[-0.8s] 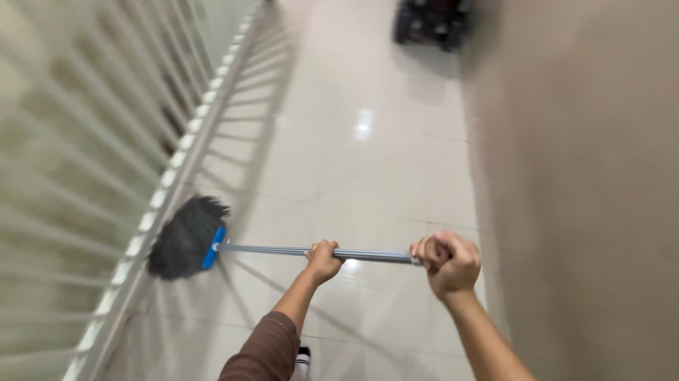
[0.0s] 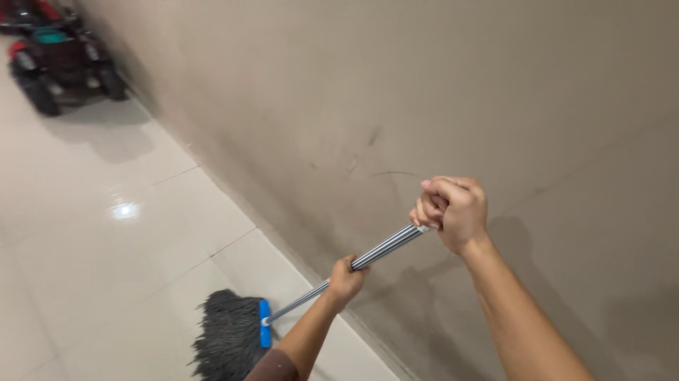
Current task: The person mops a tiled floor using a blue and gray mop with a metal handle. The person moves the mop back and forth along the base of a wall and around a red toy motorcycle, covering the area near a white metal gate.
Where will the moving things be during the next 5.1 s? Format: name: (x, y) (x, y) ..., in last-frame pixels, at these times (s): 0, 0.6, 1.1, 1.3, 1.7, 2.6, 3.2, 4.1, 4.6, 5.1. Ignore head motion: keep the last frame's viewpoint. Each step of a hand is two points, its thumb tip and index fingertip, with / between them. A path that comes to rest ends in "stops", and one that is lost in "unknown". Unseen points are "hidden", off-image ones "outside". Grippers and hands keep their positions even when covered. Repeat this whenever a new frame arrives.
blue and gray mop with metal handle: (308, 296) (313, 286) (122, 377) outside outside (260, 324) (377, 277) outside outside outside
left hand: (367, 266)/(366, 270) (387, 261)/(382, 261) (220, 295)/(219, 304) (141, 343)/(137, 352) outside (331, 280)/(329, 284) (443, 264)/(434, 261) (207, 347)/(207, 349) outside outside
right hand: (431, 181)/(451, 204) (448, 176)/(462, 196) (246, 187)/(268, 205) (137, 240)/(166, 251) (36, 374)/(66, 375) (388, 191)/(409, 209) (525, 194)/(547, 225) (243, 251)/(259, 266) outside (104, 361)/(122, 377)

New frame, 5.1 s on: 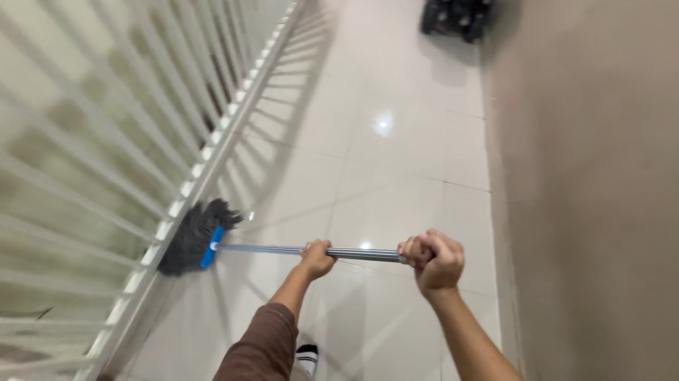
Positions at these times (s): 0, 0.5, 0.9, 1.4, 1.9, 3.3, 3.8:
blue and gray mop with metal handle: (280, 250) (455, 305) outside outside (449, 316) (360, 270) (543, 344)
left hand: (336, 254)/(332, 253) (516, 323)/(510, 323) outside outside (557, 359)/(527, 356) (415, 284)/(411, 283) outside
right hand: (427, 234)/(432, 255) outside outside outside outside (549, 280)/(554, 305) outside

